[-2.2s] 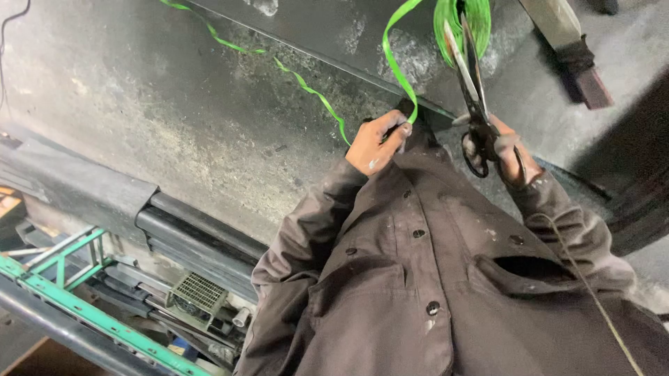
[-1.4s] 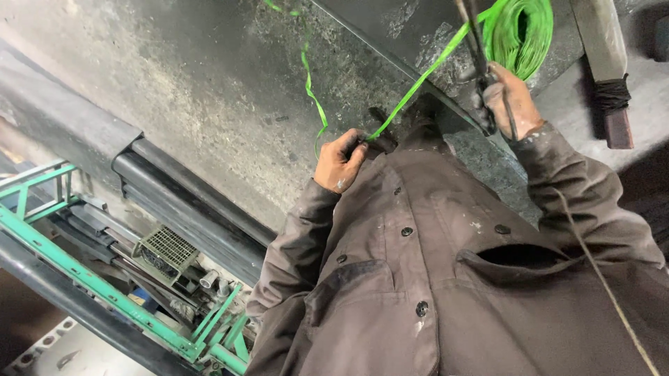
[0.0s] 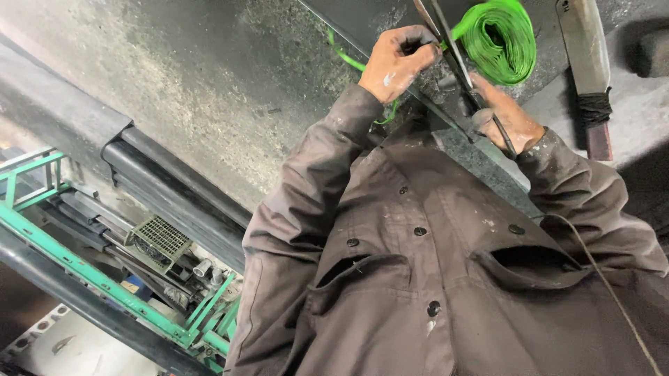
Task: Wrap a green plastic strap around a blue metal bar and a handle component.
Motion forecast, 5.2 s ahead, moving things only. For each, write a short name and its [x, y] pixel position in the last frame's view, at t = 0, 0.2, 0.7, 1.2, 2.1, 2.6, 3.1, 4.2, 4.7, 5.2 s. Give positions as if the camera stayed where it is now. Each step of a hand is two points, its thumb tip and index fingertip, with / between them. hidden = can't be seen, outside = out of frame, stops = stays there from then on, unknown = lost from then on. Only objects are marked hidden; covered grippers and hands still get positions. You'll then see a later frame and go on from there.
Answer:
green plastic strap piece: [353, 63] [390, 108] [296, 95] [118, 65] outside outside outside outside outside outside
large metal scissors: [463, 75] [465, 77] outside hidden hidden hidden hidden hidden hidden hidden
left hand: [435, 51]/[436, 53] [430, 46]/[435, 46] [239, 107]/[244, 107] [102, 82]/[93, 74] outside outside outside outside outside outside
right hand: [477, 84]/[454, 72] [462, 118]/[460, 90] outside outside outside outside outside outside outside outside

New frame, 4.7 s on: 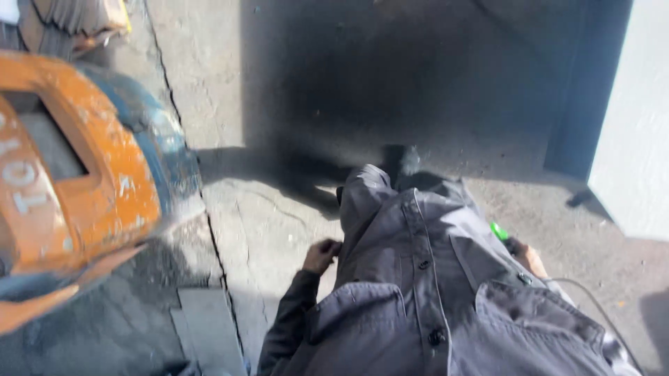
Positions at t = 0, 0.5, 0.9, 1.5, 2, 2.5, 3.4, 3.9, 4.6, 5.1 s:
green plastic strap piece: [500, 232] outside outside outside outside hidden hidden hidden hidden hidden
left hand: [338, 244]/[341, 245] outside/[322, 8] outside outside outside unknown
right hand: [507, 255]/[505, 252] [497, 9]/[491, 13] outside outside outside unknown

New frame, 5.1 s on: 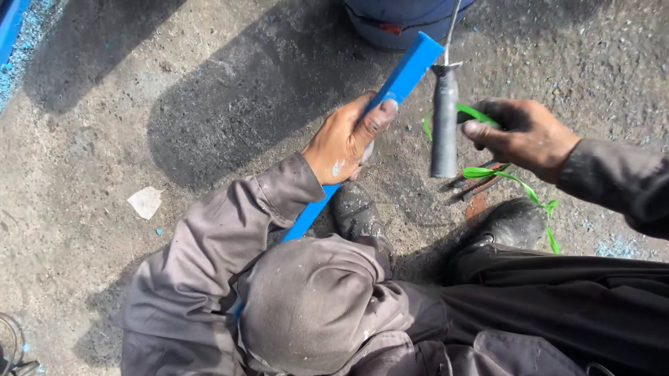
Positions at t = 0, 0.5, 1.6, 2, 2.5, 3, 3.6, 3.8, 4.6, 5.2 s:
green plastic strap piece: [491, 172] [429, 89] [464, 143] [428, 97] [428, 101] [454, 151] [453, 148] [452, 150] [440, 153] [399, 101]
blue metal bar: [329, 186] [334, 194] [358, 237] [360, 235] [360, 241] [368, 243] [373, 239] [372, 237] [398, 233] [410, 224]
gray paint roller handle: [444, 117] [406, 115] [416, 120] [407, 126] [408, 128] [409, 134] [411, 133] [408, 136] [429, 136] [419, 140]
left hand: [391, 115]/[389, 124] [355, 69]/[365, 101] [376, 99]/[379, 118] [383, 102]/[402, 115] [400, 106]/[410, 122] [380, 99]/[410, 119] [381, 103]/[412, 126] [369, 92]/[412, 116] [377, 96]/[412, 115] [378, 95]/[402, 111]
right hand: [473, 129]/[468, 118] [408, 110]/[406, 102] [420, 100]/[416, 92] [409, 112]/[401, 95] [411, 117]/[400, 100] [414, 125]/[403, 107] [413, 123]/[402, 105] [415, 126]/[406, 111] [426, 127]/[416, 126] [401, 83]/[387, 68]

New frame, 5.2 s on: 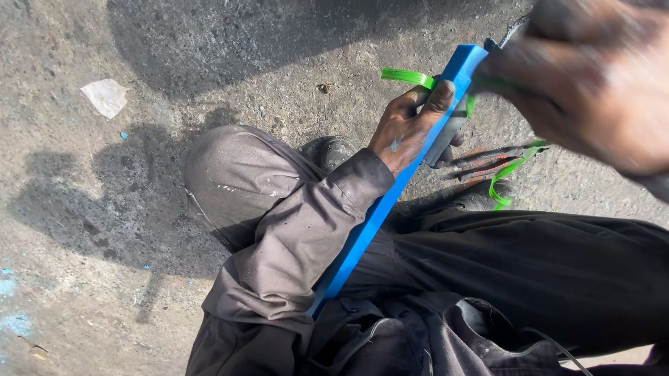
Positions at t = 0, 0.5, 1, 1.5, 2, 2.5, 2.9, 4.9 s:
green plastic strap piece: [470, 104] [467, 101] [478, 127] [481, 122] [483, 124] [487, 120] [484, 150] [474, 86]
gray paint roller handle: [452, 123] [458, 124] [455, 137] [453, 134] [452, 135] [465, 133] [461, 133] [478, 121]
left hand: [449, 88]/[459, 103] [461, 85]/[465, 98] [465, 97]/[464, 96] [467, 94]/[468, 106] [458, 95]/[452, 89] [467, 88]/[476, 103] [466, 87]/[478, 102] [479, 101]/[460, 70]
right hand: [489, 94]/[481, 70] [437, 49]/[436, 21] [424, 93]/[424, 55] [445, 81]/[437, 64] [409, 47]/[398, 31] [388, 30]/[377, 19] [435, 84]/[440, 62] unknown

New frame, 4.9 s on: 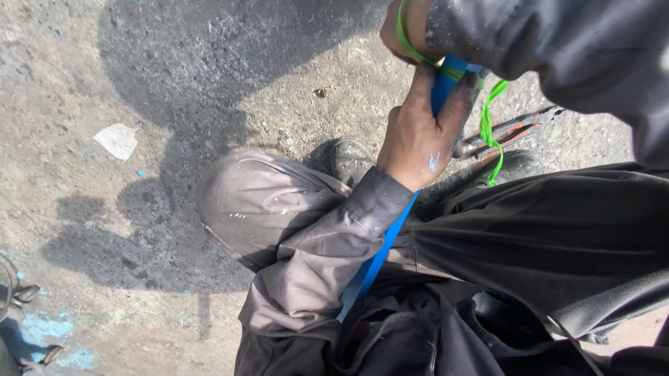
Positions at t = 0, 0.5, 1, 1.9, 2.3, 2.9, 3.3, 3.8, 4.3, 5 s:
green plastic strap piece: [460, 75] [455, 67] [474, 102] [485, 84] [486, 86] [489, 116] [478, 65] [478, 71] [470, 71] [484, 62]
blue metal bar: [409, 201] [409, 196] [410, 195] [414, 196] [412, 191] [417, 192] [417, 186] [416, 191] [412, 187] [409, 187]
gray paint roller handle: [470, 110] [467, 105] [458, 119] [470, 116] [465, 115] [471, 122] [479, 98] [475, 99] [469, 99] [469, 98]
left hand: [467, 91]/[443, 61] [466, 82]/[450, 75] [465, 80]/[444, 58] [481, 79]/[440, 47] [471, 83]/[443, 46] [476, 76]/[468, 56] [475, 78]/[483, 83] [465, 77]/[475, 98] [455, 78]/[464, 96] [459, 72]/[472, 85]

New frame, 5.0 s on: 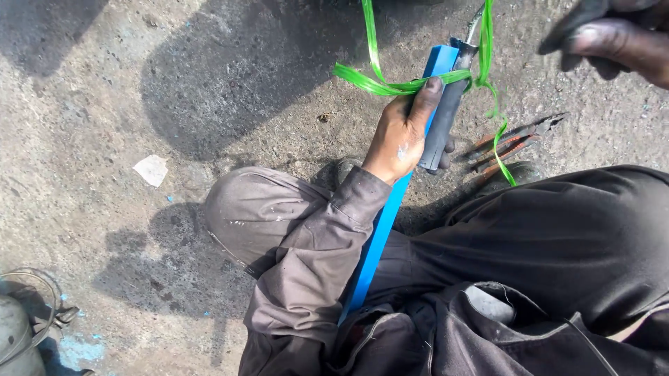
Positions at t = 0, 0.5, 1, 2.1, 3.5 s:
green plastic strap piece: [456, 77] [461, 74] [454, 80] [436, 100] [448, 88]
blue metal bar: [397, 192] [409, 186] [407, 186] [404, 180] [399, 191]
left hand: [431, 86]/[451, 98] [438, 81]/[461, 103] [433, 83]/[450, 101] [423, 74]/[444, 96] [431, 72]/[433, 85]
right hand: [570, 38]/[551, 45] [416, 33]/[378, 43] [440, 94]/[424, 78] [466, 110]/[467, 114] [425, 63]/[424, 46]

